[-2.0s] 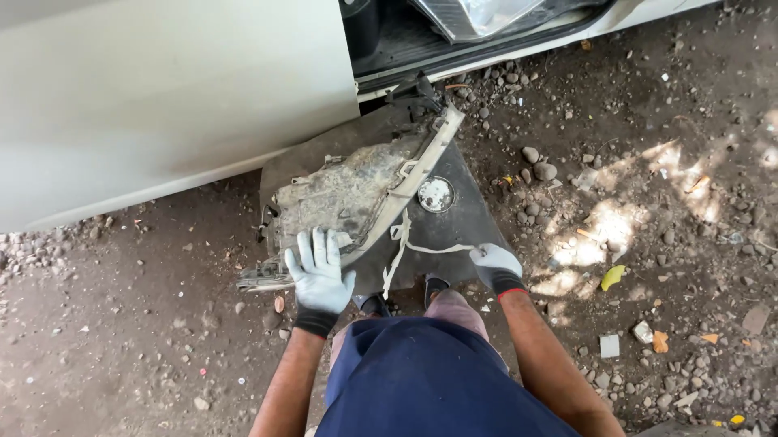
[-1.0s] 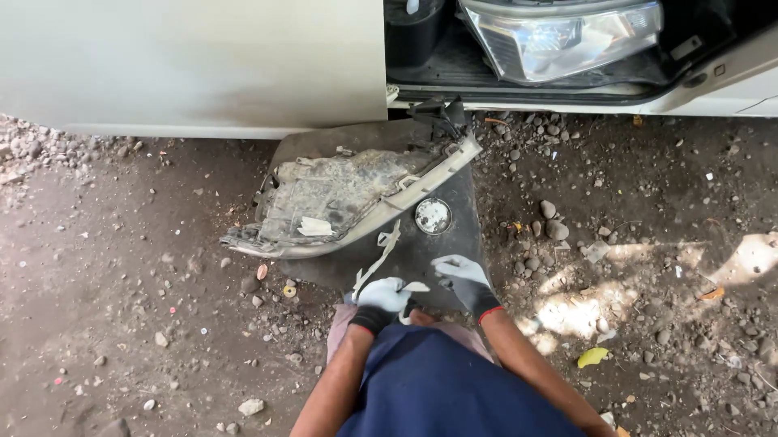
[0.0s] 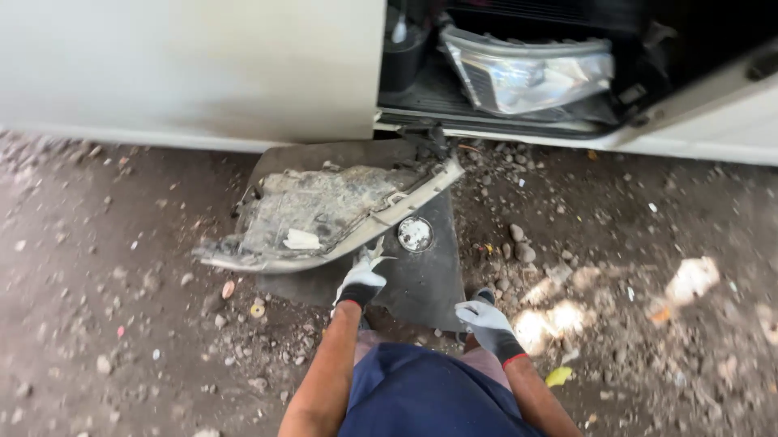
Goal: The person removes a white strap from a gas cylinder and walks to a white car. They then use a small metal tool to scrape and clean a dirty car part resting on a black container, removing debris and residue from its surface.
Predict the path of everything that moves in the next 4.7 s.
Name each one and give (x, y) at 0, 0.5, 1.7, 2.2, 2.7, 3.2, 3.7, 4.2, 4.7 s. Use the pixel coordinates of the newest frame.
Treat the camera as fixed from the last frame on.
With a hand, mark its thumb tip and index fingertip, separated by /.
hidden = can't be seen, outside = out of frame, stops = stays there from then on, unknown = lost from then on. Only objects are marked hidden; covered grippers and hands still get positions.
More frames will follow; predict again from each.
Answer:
crumpled white tape strip: (371, 255) (347, 287) (370, 262) stops
small white glue bottle with thin nozzle: (399, 30) (399, 30) hidden outside (477, 20) (378, 192) (334, 230) (332, 236) (337, 231)
left hand: (380, 270)/(362, 248) (373, 282)/(360, 263) (332, 195)/(289, 198) (321, 202)/(288, 196) (323, 212)/(289, 208) (316, 244)/(295, 238) (366, 352)/(360, 349) (391, 381)/(389, 378) (392, 380)/(390, 379)
right hand: (459, 312)/(454, 308) (512, 275)/(510, 272) (409, 18)/(407, 8) (409, 9)/(409, 7) (476, 60)/(472, 58) (391, 190)/(394, 185) (345, 218)/(357, 206) stops

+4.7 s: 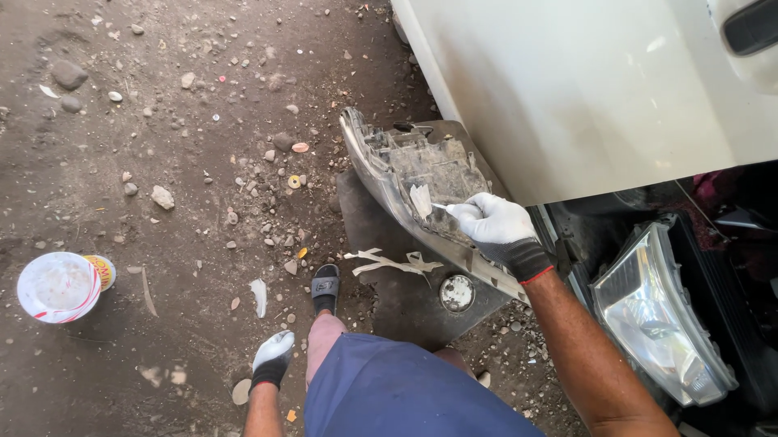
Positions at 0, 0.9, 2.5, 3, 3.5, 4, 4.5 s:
small white glue bottle with thin nozzle: (452, 210) (452, 209) hidden hidden hidden (485, 197) (506, 218)
left hand: (294, 331)/(293, 328) (294, 324)/(295, 322) (478, 324)/(483, 294) unknown

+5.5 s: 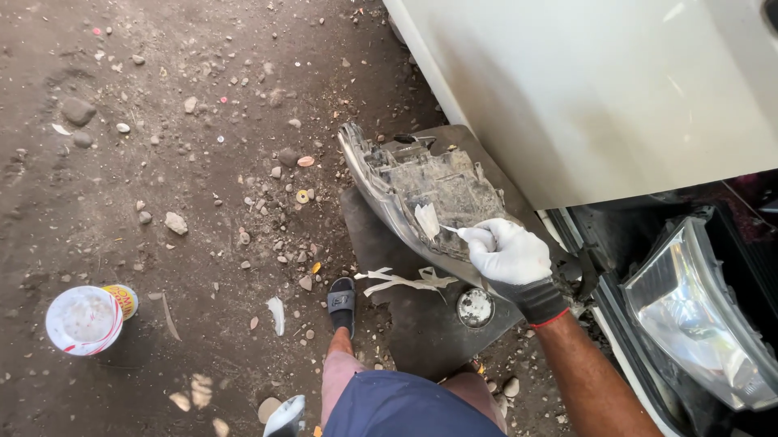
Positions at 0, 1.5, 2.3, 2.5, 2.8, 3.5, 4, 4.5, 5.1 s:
small white glue bottle with thin nozzle: (463, 233) (466, 236) (461, 238) (461, 243) (464, 241) (465, 235) (461, 224) (456, 229) (483, 235)
left hand: (306, 393)/(309, 391) (299, 380)/(302, 380) (301, 376)/(304, 374) (300, 373)/(303, 371) (299, 372)/(302, 371) (298, 372)/(301, 370) (294, 369)/(296, 368) (298, 364)/(301, 361) (336, 297)/(322, 278)
right hand: (467, 235)/(476, 233) (469, 241)/(477, 237) (463, 241)/(473, 241) (462, 245)/(472, 246) (463, 243)/(473, 245) (466, 239)/(477, 239) (464, 229)/(472, 226) (458, 231)/(465, 229) (491, 252)/(486, 238)

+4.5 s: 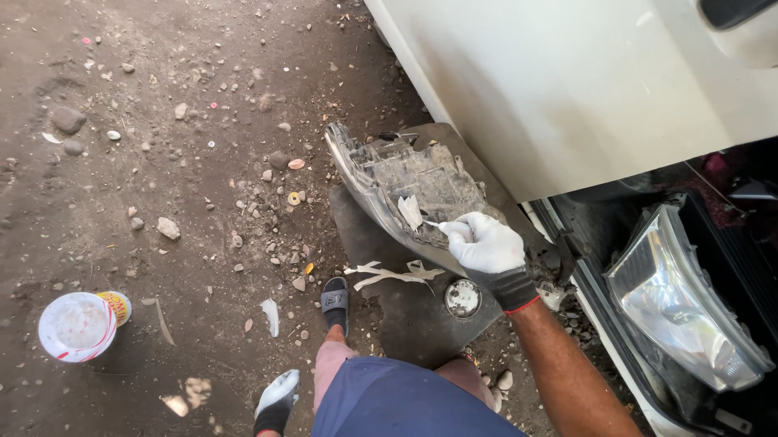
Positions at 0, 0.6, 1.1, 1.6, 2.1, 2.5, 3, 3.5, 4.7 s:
small white glue bottle with thin nozzle: (445, 227) (471, 232) (411, 285) (407, 282) hidden hidden hidden (410, 242) (410, 242)
round metal lid with white powder: (463, 297) (463, 297) (463, 297) (463, 297) (467, 289) (469, 288) (475, 296) (469, 204) (421, 167)
left hand: (297, 370)/(300, 368) (331, 301)/(318, 283) (416, 299)/(416, 274) (413, 283)/(418, 273) (416, 248)/(414, 239) (415, 255)/(410, 243) (417, 258)/(410, 234) (392, 244)/(382, 225) (400, 159)/(400, 149)
right hand: (448, 229)/(455, 227) (481, 249)/(476, 235) (426, 291)/(409, 285) (434, 294)/(427, 293) (486, 287)/(484, 303) (488, 289)/(491, 296) (496, 298)/(500, 311) (497, 208)/(502, 215) (441, 198)/(452, 172)

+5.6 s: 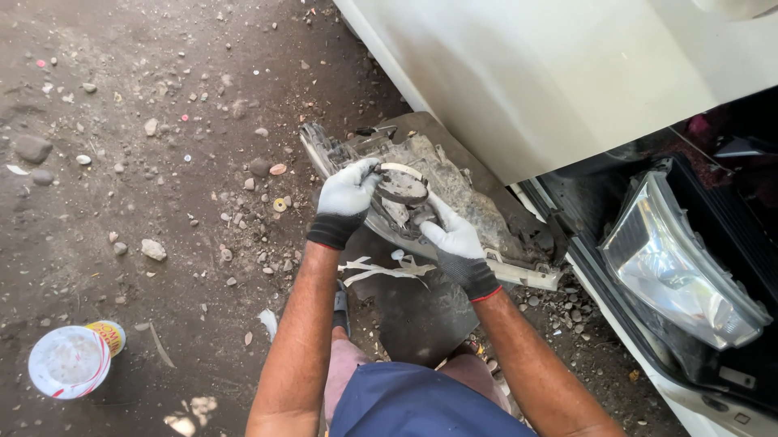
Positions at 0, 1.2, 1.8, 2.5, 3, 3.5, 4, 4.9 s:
round metal lid with white powder: (400, 185) (401, 185) (396, 198) (396, 196) (399, 199) (402, 199) (399, 201) (406, 207)
left hand: (377, 176)/(378, 161) (376, 176)/(381, 159) (370, 188)/(385, 173) (368, 190)/(379, 172) (372, 193)/(381, 174) (374, 196)/(382, 177) (369, 198)/(382, 182) (387, 195)/(401, 182)

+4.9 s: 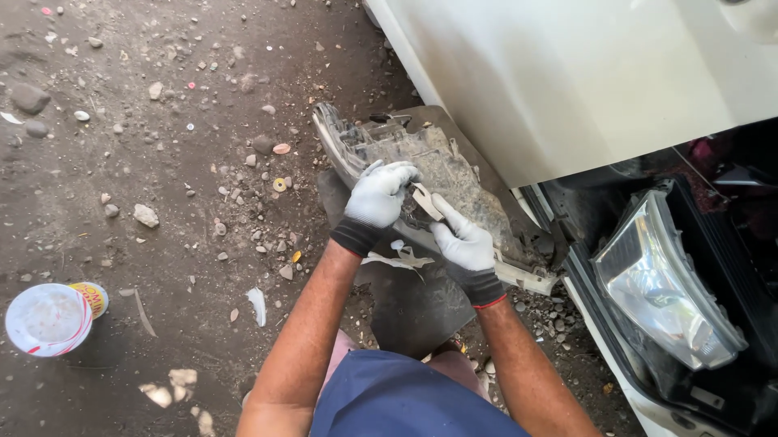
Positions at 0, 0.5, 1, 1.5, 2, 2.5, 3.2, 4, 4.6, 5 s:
round metal lid with white powder: (422, 202) (409, 204) (441, 193) (320, 261) (311, 281) (315, 279) (316, 277) (321, 277) stops
left hand: (402, 188)/(418, 177) (364, 202)/(373, 173) (390, 205)/(384, 180) (296, 260)/(298, 246) (285, 280)/(289, 268) (289, 279)/(292, 266) (290, 276)/(291, 263) (298, 275)/(298, 261) stops
right hand: (435, 226)/(438, 199) (426, 233)/(424, 204) (458, 220)/(444, 220) (408, 244)/(421, 186) (386, 255)/(384, 198) (387, 250)/(390, 192) (385, 256)/(391, 197) (377, 261)/(380, 205) (386, 271)/(390, 216) (391, 263)/(395, 211)

